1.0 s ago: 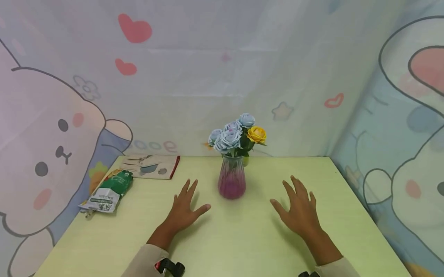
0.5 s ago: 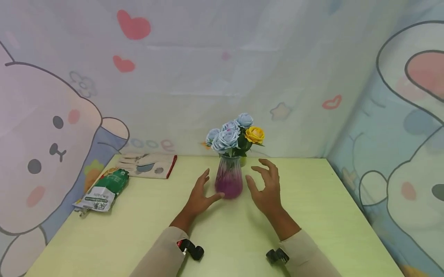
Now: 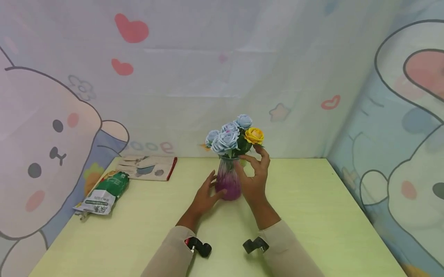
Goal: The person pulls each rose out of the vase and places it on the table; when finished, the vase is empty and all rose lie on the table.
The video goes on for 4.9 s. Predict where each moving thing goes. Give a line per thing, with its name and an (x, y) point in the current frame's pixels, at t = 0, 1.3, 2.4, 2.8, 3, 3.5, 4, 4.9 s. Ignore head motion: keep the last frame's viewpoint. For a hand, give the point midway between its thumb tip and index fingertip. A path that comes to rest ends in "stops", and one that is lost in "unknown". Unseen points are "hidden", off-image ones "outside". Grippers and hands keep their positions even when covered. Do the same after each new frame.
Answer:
light blue rose: (228, 138) (249, 135) (293, 139) (304, 140) (311, 142) (320, 148) (296, 143) (261, 160)
right hand: (234, 159) (235, 149) (249, 150) (252, 148) (257, 147) (273, 146) (264, 157) (256, 183)

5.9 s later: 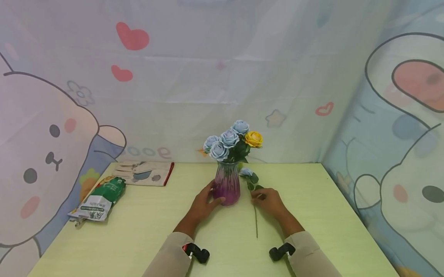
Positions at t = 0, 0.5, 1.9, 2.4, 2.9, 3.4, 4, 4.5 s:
yellow rose: (254, 139) (254, 139) (254, 139) (253, 140) (250, 139) (260, 139) (258, 141) (272, 134)
right hand: (248, 194) (252, 191) (244, 154) (242, 154) (238, 151) (244, 153) (242, 155) (250, 146)

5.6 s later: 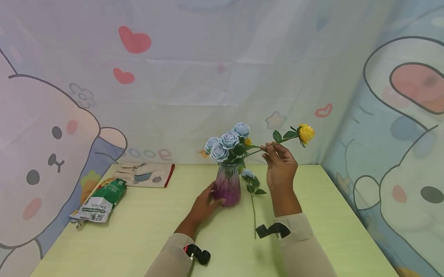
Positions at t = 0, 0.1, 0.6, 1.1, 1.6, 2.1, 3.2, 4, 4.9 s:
yellow rose: (306, 133) (312, 138) (323, 151) (282, 156) (266, 171) (263, 175) stops
right hand: (266, 144) (272, 145) (291, 154) (269, 174) (266, 188) (264, 191) (261, 173) (243, 156) (236, 152)

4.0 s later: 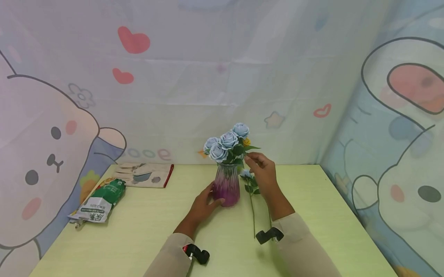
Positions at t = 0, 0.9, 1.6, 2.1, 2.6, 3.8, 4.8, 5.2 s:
light blue rose: (240, 131) (237, 130) (260, 125) (267, 122) (277, 121) (315, 152) (280, 165) (277, 175)
right hand: (242, 156) (235, 152) (248, 145) (253, 143) (246, 147) (278, 151) (273, 187) (273, 193)

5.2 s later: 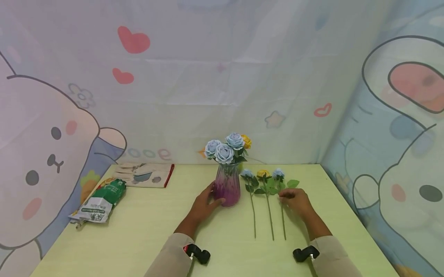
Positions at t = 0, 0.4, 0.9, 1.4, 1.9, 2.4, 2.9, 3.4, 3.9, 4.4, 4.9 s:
yellow rose: (246, 142) (246, 142) (246, 142) (246, 142) (246, 142) (246, 142) (244, 141) (256, 132) (248, 131) (251, 138) (268, 132)
right hand: (274, 193) (272, 193) (275, 191) (260, 177) (247, 155) (240, 149) (239, 149) (250, 137) (246, 142) (243, 145) (252, 135)

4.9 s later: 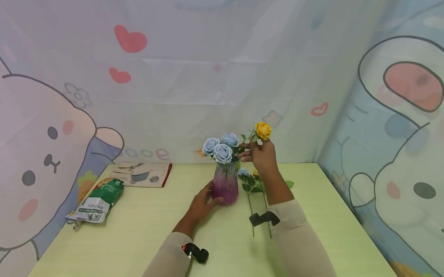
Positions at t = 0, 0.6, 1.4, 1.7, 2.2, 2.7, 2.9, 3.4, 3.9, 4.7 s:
yellow rose: (263, 131) (278, 134) (281, 131) (285, 130) (308, 135) (329, 152) (328, 152) (301, 146) (293, 165) (288, 173)
right hand: (249, 134) (249, 142) (248, 146) (252, 146) (268, 143) (289, 150) (293, 154) (285, 167) (290, 186) (292, 190)

